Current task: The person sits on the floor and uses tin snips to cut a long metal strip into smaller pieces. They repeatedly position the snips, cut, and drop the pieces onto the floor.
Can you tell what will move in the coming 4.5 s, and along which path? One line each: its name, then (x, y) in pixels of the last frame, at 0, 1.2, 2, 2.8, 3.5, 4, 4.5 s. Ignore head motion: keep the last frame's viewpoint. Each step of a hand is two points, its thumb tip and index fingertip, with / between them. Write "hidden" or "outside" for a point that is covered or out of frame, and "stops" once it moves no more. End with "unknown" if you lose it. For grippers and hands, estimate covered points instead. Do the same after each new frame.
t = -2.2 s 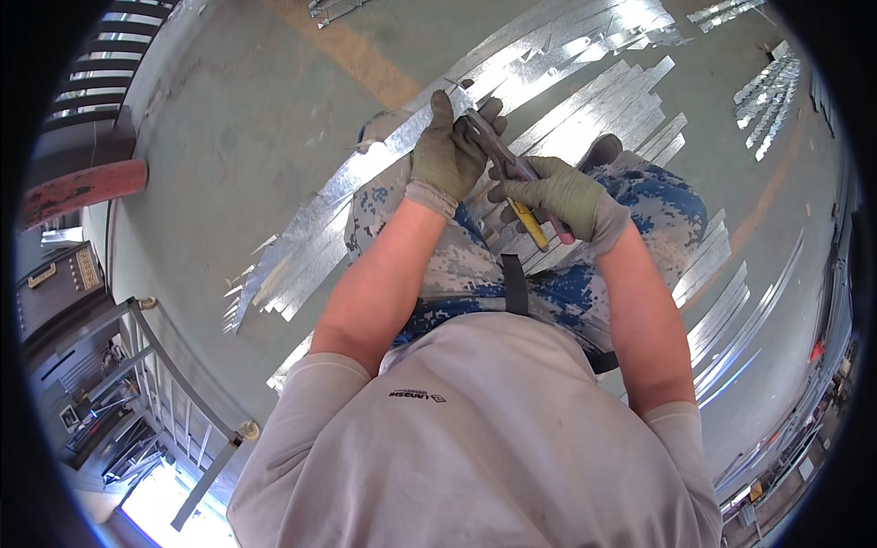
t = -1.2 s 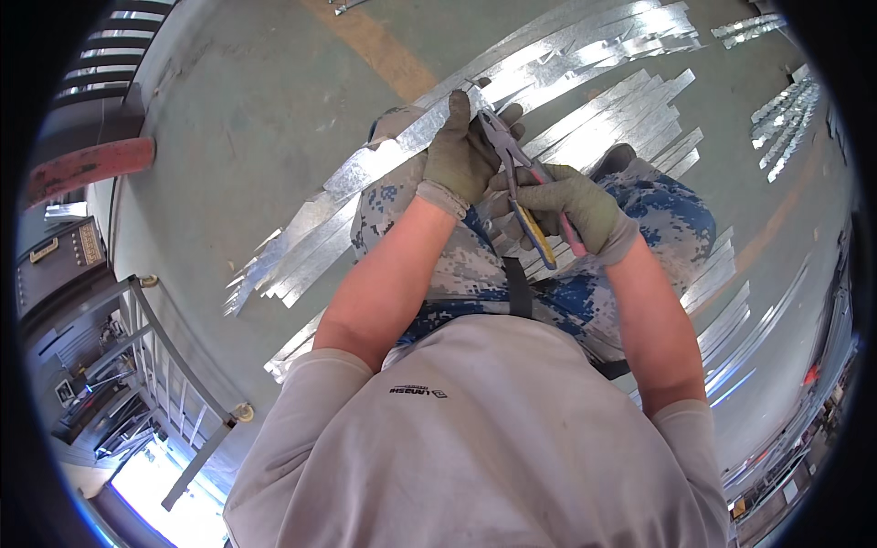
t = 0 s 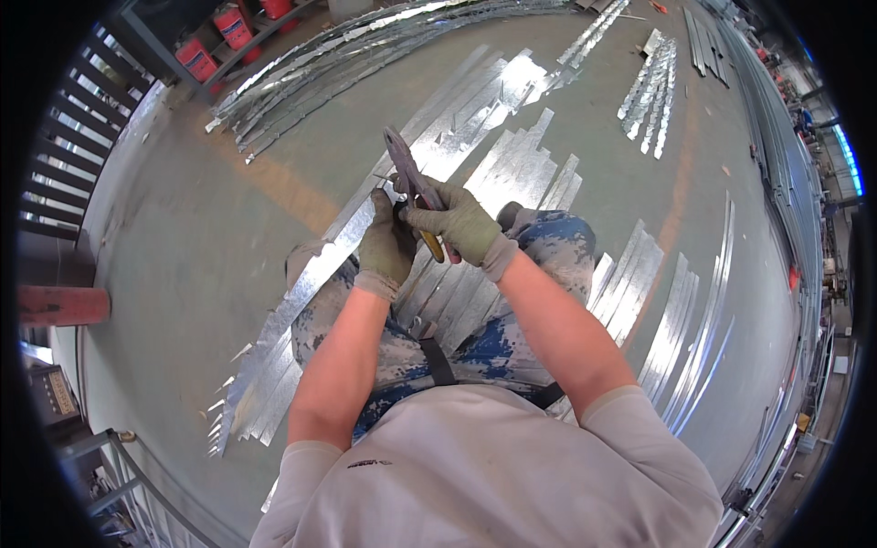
pliers with red and yellow handles: (419, 192) (457, 242) (434, 250) stops
long notched shiny metal strip: (373, 203) (356, 221) (356, 223) (360, 225) (363, 224) stops
left hand: (374, 192)/(406, 186) (333, 219)/(352, 204) (338, 219)/(357, 204) (342, 220)/(360, 206) (346, 219)/(362, 206) (352, 216)/(364, 204) (357, 214)/(371, 208)
right hand: (408, 212)/(403, 192) (446, 248)/(446, 244) (427, 266)/(429, 261) (424, 267)/(421, 253) (428, 268)/(422, 258) (436, 265)/(442, 244) (431, 269)/(444, 248)

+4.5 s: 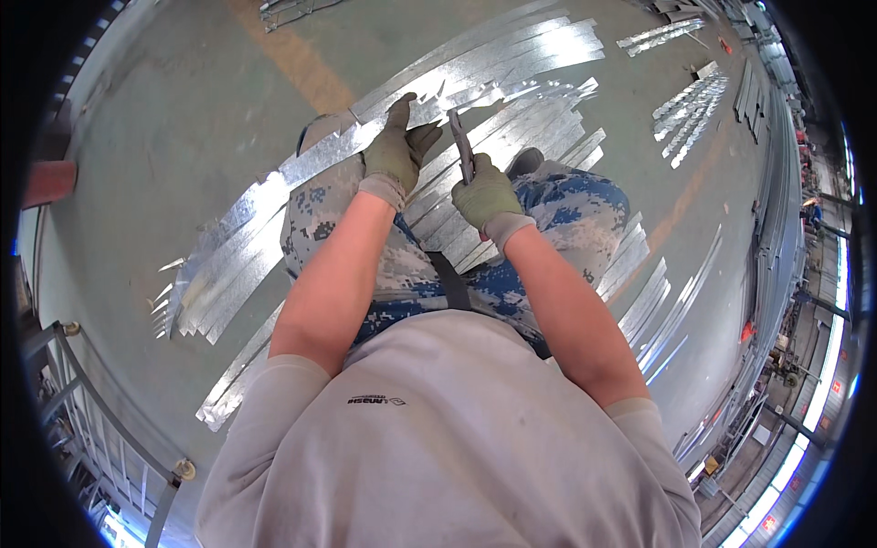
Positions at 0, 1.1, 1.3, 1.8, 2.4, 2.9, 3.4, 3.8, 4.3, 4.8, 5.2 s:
long notched shiny metal strip: (406, 116) (402, 117) (398, 113) (393, 116) (388, 116) (385, 116) (385, 114) (386, 115) (384, 111) (381, 113) (379, 118)
left hand: (399, 101)/(412, 101) (410, 99)/(422, 106) (403, 98)/(418, 104) (404, 98)/(412, 105) (397, 102)/(409, 107) (395, 104)/(408, 107) (392, 107)/(412, 109) (389, 111)/(408, 110) (390, 102)/(410, 102) (391, 106)/(401, 103) (383, 121)/(391, 113)
right hand: (460, 184)/(477, 168) (466, 183)/(476, 165) (464, 178)/(467, 166) (476, 179)/(475, 166) (455, 179)/(457, 165) (457, 176)/(457, 167) (463, 181)/(456, 172) (470, 174)/(452, 171) (454, 179)/(439, 168) (452, 184)/(441, 172) (461, 176)/(446, 161)

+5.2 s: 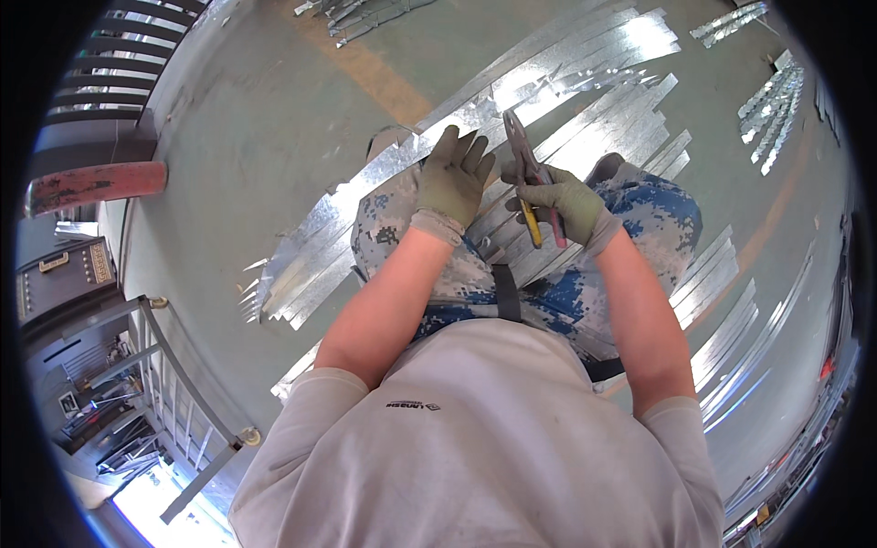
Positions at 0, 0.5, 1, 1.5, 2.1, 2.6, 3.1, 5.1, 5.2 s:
pliers with red and yellow handles: (530, 175) (548, 128) (582, 104) (576, 96) (584, 98) (535, 173) (537, 164) stops
long notched shiny metal strip: (438, 130) (466, 127) (473, 122) (444, 117) (461, 108) (465, 107) stops
left hand: (440, 133)/(452, 124) (477, 127)/(492, 120) (416, 133)/(443, 120) (420, 108)/(442, 96) (455, 93)/(472, 87) (454, 100)/(469, 88) (452, 100)/(468, 89) (470, 104)/(477, 97) (472, 104)/(479, 97)
right hand: (517, 186)/(506, 171) (541, 136)/(522, 114) (579, 102)/(561, 75) (573, 93)/(558, 61) (579, 95)/(569, 78) (520, 197)/(519, 167) (524, 187)/(521, 161) (527, 187)/(543, 156) (528, 187)/(544, 156)

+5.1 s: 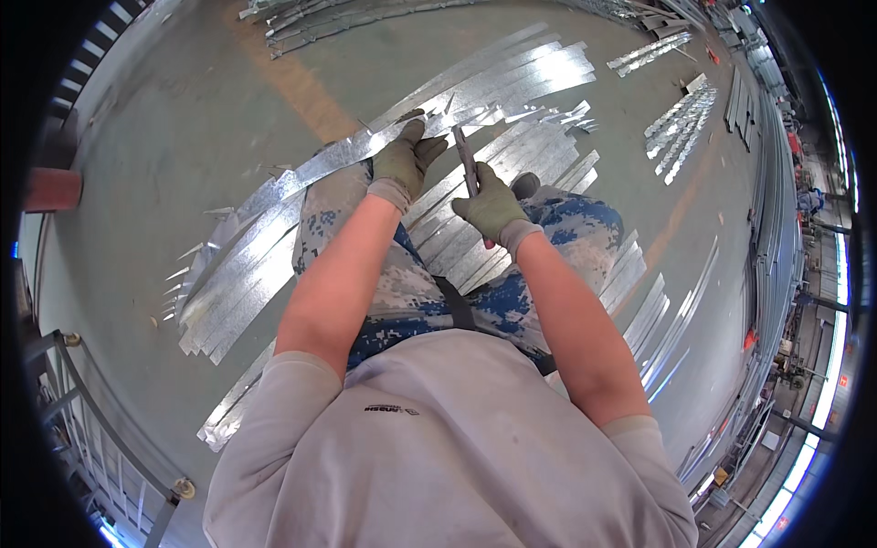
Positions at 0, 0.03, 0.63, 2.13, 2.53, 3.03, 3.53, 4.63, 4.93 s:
right hand: (466, 201)/(477, 174) (466, 201)/(478, 173) (472, 198)/(476, 173) (456, 204)/(451, 198) (452, 204)/(444, 190) (464, 203)/(448, 191) (475, 199)/(460, 191) (467, 202)/(458, 188) (470, 206)/(456, 199)

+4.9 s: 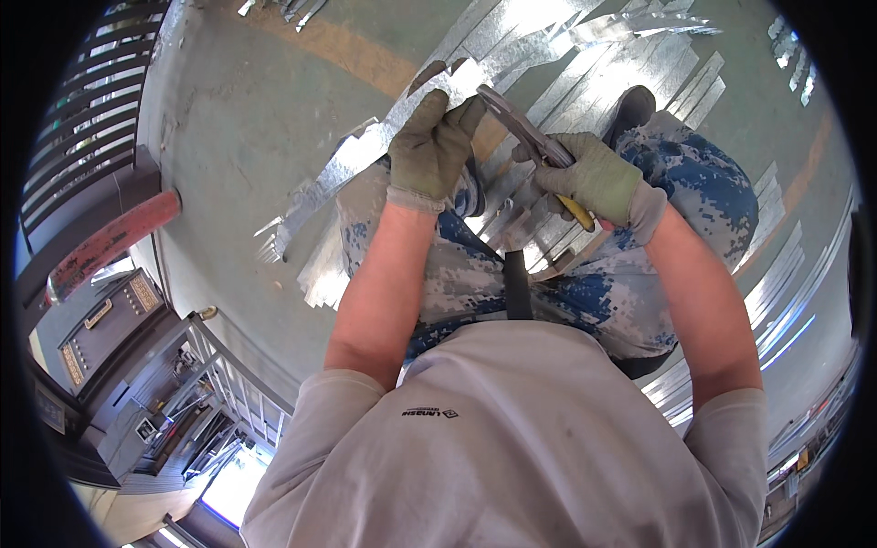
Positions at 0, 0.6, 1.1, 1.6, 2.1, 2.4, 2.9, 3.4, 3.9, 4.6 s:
pliers with red and yellow handles: (543, 149) (543, 153) (538, 154) (548, 161) (559, 153) (556, 151) (546, 125) (527, 137) (527, 136) (611, 90)
long notched shiny metal strip: (451, 86) (452, 88) (453, 76) (441, 80) (440, 81) (439, 81) (453, 74) (454, 70) (454, 69) (433, 71)
left hand: (434, 96)/(438, 64) (432, 99)/(438, 67) (434, 87)/(440, 57) (419, 89)/(437, 71) (415, 83)/(438, 71) (422, 83)/(442, 71) (414, 88)/(435, 76) (405, 92)/(429, 80) (406, 93)/(425, 82) (378, 102)/(389, 69)
right hand: (537, 175)/(522, 161) (538, 176)/(518, 167) (528, 184)/(513, 162) (529, 188)/(520, 162) (534, 174)/(533, 147) (536, 173)/(533, 148) (543, 148)/(553, 104) (524, 172)/(537, 111) (516, 168)/(536, 111) (599, 123)/(604, 65)

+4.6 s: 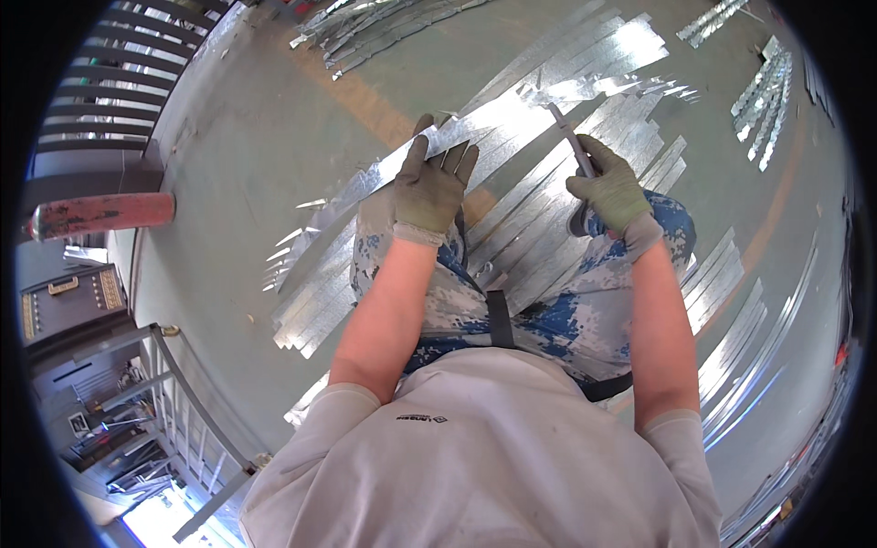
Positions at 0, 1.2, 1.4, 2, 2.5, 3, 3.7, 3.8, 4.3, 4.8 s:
pliers with red and yellow handles: (582, 158) (528, 217) (520, 213) (516, 199) (517, 198) (515, 193) (518, 189) (519, 189) (517, 188) (516, 174)
long notched shiny metal strip: (459, 129) (450, 145) (451, 144) (448, 145) (449, 146) (450, 145) (444, 148) (443, 147) (438, 153) (439, 142)
left hand: (417, 142)/(428, 121) (434, 138)/(446, 123) (435, 138)/(447, 123) (433, 139)/(448, 123) (433, 140)/(449, 125) (438, 140)/(449, 126) (451, 130)/(473, 137) (456, 131)/(480, 145) (463, 131)/(483, 162) (466, 123)/(489, 157)
right hand: (572, 179)/(579, 141) (519, 253)/(513, 212) (515, 253)/(511, 217) (512, 233)/(513, 194) (509, 234)/(515, 194) (509, 232)/(507, 202) (515, 220)/(529, 195) (516, 219)/(527, 193) (516, 222)/(532, 196) (522, 200)/(545, 183)

